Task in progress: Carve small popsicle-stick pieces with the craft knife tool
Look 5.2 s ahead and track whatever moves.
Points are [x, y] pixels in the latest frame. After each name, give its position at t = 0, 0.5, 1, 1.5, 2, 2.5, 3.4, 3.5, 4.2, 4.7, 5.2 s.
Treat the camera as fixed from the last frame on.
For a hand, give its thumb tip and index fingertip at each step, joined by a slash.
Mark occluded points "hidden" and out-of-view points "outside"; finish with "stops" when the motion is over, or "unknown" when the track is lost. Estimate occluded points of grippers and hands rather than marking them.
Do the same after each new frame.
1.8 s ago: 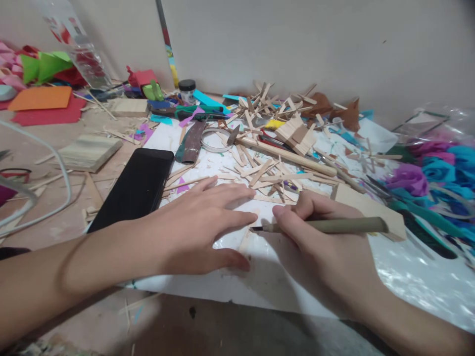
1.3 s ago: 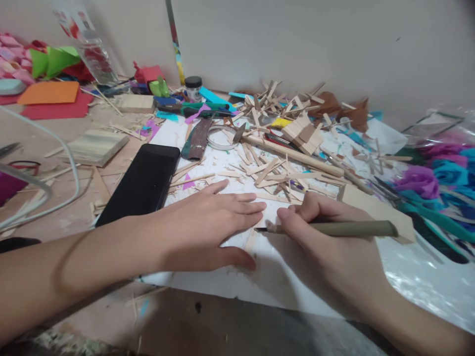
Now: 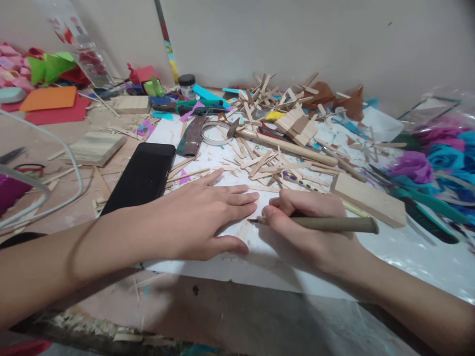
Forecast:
craft knife with olive-green handle: [316, 223] [317, 218] [312, 214] [312, 217] [315, 209] [309, 212] [309, 218] [313, 210] [308, 211] [310, 215] [318, 205]
right hand: [267, 208]/[302, 231] [270, 205]/[302, 228] [265, 200]/[293, 227] [262, 204]/[291, 229] [271, 195]/[299, 221] [263, 199]/[290, 227] [265, 207]/[298, 229] [269, 200]/[300, 223] [263, 196]/[290, 225] [263, 200]/[290, 227] [271, 197]/[301, 221]

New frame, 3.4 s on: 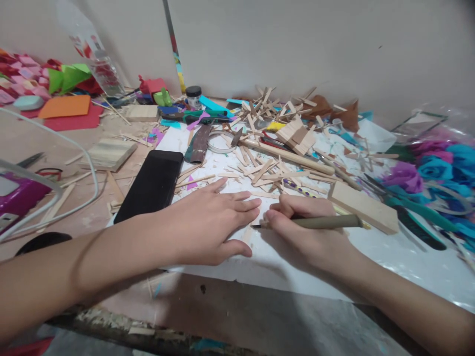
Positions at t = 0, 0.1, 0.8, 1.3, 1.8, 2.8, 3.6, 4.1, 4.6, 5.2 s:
craft knife with olive-green handle: [309, 223] [312, 216] [308, 217] [309, 221] [317, 212] [324, 218] [318, 220] [308, 216] [306, 240] [308, 238]
small popsicle-stick piece: [249, 234] [250, 233] [251, 232] [250, 232] [251, 233] [266, 234] [265, 233] [265, 233] [265, 231] [268, 236]
left hand: [253, 252]/[261, 213] [253, 252]/[261, 213] [253, 252]/[261, 214] [253, 252]/[261, 214] [252, 253]/[261, 217] [244, 227]/[243, 240] [239, 230]/[236, 246] [245, 229]/[235, 243] [243, 230]/[238, 244] [247, 232]/[241, 243]
right hand: [269, 213]/[298, 234] [272, 207]/[300, 228] [267, 203]/[291, 229] [266, 206]/[291, 231] [273, 203]/[301, 227] [277, 203]/[307, 234] [277, 209]/[303, 235] [275, 206]/[299, 232] [266, 220]/[299, 245] [275, 205]/[285, 231]

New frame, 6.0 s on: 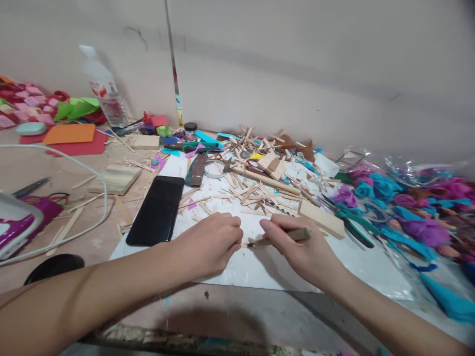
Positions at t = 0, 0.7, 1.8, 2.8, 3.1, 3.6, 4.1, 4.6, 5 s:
left hand: [238, 243]/[235, 252] [238, 242]/[232, 255] [239, 241]/[234, 254] [238, 239]/[243, 213] [238, 238]/[243, 211] unknown
right hand: [260, 223]/[280, 250] [277, 212]/[272, 234] [271, 219]/[269, 243] [273, 218]/[268, 238] [270, 222]/[273, 249] [266, 217]/[277, 253] [269, 211]/[267, 232] [269, 216]/[270, 243] [267, 210]/[267, 233]

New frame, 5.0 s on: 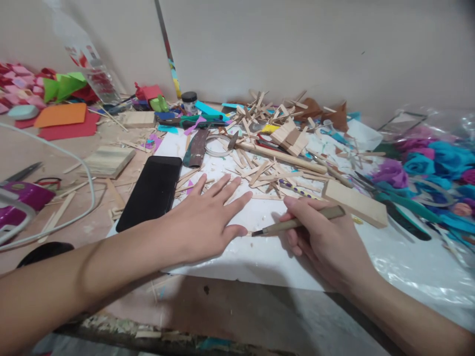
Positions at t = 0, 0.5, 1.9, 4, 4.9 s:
craft knife with olive-green handle: [298, 222] [312, 210] [296, 220] [309, 263] [296, 288]
small popsicle-stick piece: [262, 234] [265, 235] [266, 248] [267, 248] [266, 253]
left hand: [246, 227]/[251, 195] [251, 222]/[242, 215] [244, 232]/[243, 251] [239, 243]/[239, 254] [236, 243]/[235, 254]
right hand: [283, 192]/[283, 221] [316, 181]/[288, 200] [265, 229]/[272, 246] [273, 249]/[270, 263] [274, 270]/[265, 275]

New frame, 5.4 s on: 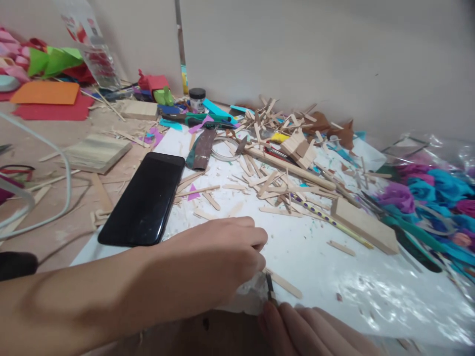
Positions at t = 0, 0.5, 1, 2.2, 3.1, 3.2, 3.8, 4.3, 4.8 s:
craft knife with olive-green handle: [334, 323] [355, 312] [376, 287] [366, 317] [365, 308] [365, 308] [339, 341] [372, 333] [371, 322]
small popsicle-stick piece: [284, 284] [283, 280] [283, 279] [278, 278] stops
left hand: [241, 271]/[238, 281] [247, 263]/[241, 280] [244, 258]/[246, 280] [246, 255]/[246, 279] [243, 262]/[245, 280] [244, 260]/[244, 280] [243, 263]/[246, 280] [247, 259]/[242, 280] [245, 259]/[242, 283]

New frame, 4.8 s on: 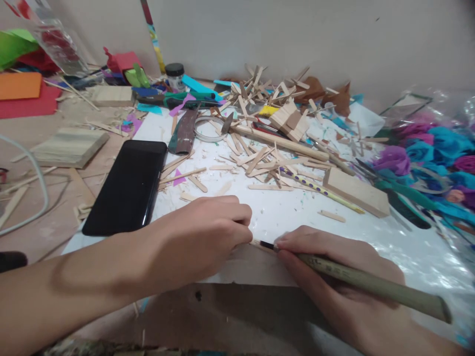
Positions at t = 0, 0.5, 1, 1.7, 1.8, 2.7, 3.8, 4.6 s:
craft knife with olive-green handle: [353, 278] [353, 255] [352, 271] [350, 265] [350, 268] [351, 259] [347, 257] [351, 266]
right hand: [284, 247]/[275, 259] [285, 237]/[282, 250] [283, 246]/[275, 258] [281, 244]/[278, 256] [281, 248]/[275, 258] [282, 241]/[279, 254] [282, 242]/[280, 257] [282, 247]/[276, 257]

